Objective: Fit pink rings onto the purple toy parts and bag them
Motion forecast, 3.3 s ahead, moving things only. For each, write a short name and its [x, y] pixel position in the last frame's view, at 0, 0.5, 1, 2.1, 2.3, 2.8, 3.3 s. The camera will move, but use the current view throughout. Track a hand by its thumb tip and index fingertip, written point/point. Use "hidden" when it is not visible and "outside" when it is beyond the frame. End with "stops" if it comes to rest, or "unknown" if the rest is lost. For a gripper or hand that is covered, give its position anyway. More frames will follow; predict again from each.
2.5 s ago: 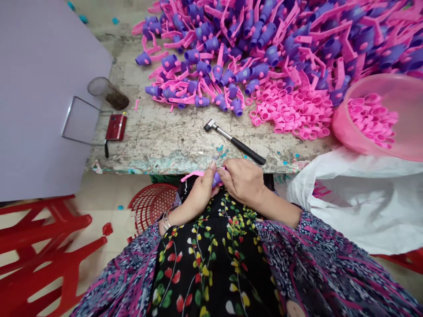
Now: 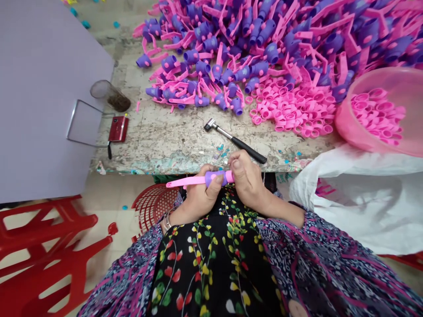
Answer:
right hand: [231, 162]/[228, 168] [226, 165]/[221, 159] [226, 174]/[218, 160] [245, 150]/[219, 158] [241, 151]/[217, 163] [236, 157]/[226, 165] [225, 167]/[219, 158]

